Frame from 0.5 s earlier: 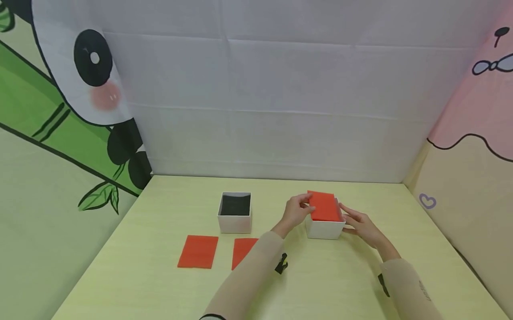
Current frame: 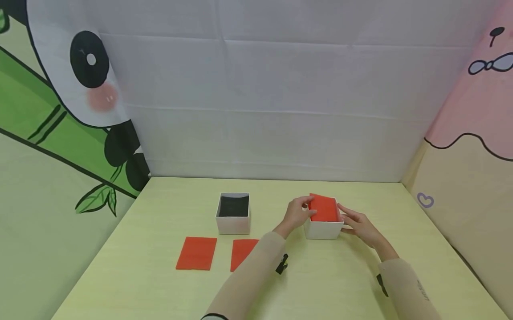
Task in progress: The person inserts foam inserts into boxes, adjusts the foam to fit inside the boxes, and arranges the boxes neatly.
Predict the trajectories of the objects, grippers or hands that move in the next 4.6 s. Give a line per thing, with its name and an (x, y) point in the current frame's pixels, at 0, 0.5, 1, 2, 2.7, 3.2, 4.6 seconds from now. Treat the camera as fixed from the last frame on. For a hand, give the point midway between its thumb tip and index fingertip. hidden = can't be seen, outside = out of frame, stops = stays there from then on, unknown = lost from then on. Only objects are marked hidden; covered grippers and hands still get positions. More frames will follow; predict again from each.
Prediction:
left hand: (308, 203) (310, 207) (310, 205) (320, 220) (322, 220) (324, 219) (292, 227)

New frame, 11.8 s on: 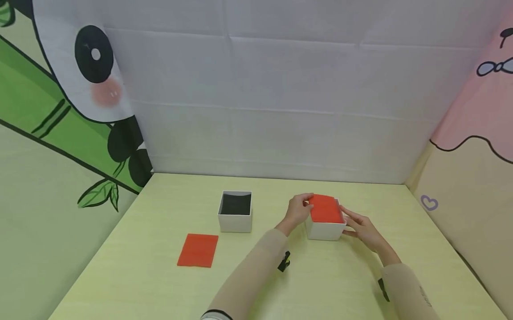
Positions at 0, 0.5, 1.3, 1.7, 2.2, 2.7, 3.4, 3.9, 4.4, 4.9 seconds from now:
left hand: (306, 199) (308, 199) (309, 205) (310, 211) (332, 225) (330, 227) (321, 225) (317, 227) (318, 229) (320, 222)

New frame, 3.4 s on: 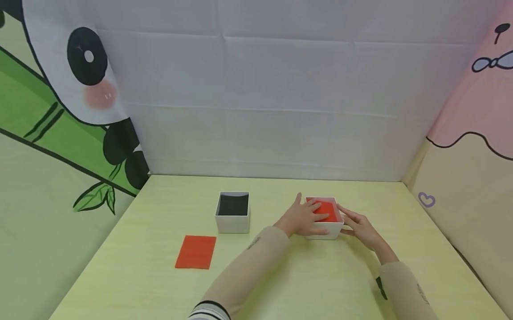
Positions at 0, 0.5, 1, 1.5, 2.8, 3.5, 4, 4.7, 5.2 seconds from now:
left hand: (321, 223) (316, 225) (317, 227) (319, 220) (290, 226) (267, 231) (252, 232) (219, 239) (203, 247)

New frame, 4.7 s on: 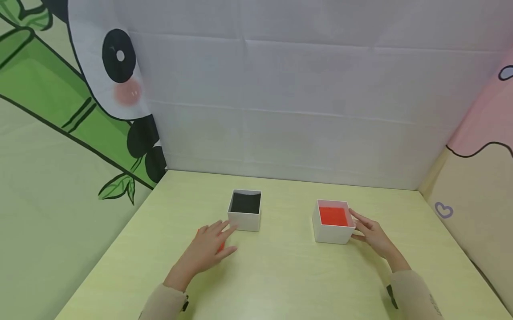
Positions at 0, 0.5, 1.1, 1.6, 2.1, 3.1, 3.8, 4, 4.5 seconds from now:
red foam square: (219, 247) (219, 247) (219, 247) (208, 245) (208, 245) (212, 244) (232, 240) (236, 239) (250, 238)
left hand: (230, 236) (214, 243) (209, 246) (206, 245) (205, 244) (201, 238) (219, 233) (223, 234) (235, 233)

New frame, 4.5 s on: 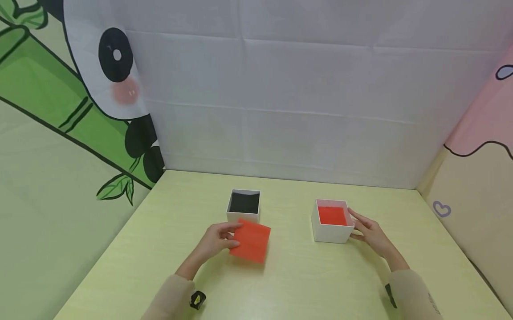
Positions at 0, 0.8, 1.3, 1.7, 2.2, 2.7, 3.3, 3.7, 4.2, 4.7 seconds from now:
red foam square: (251, 240) (268, 232) (276, 224) (284, 220) (295, 215) (307, 210) (324, 208) (329, 208) (335, 209) (334, 211)
left hand: (235, 233) (251, 224) (259, 218) (267, 213) (278, 208) (290, 203) (306, 201) (311, 201) (317, 203) (317, 206)

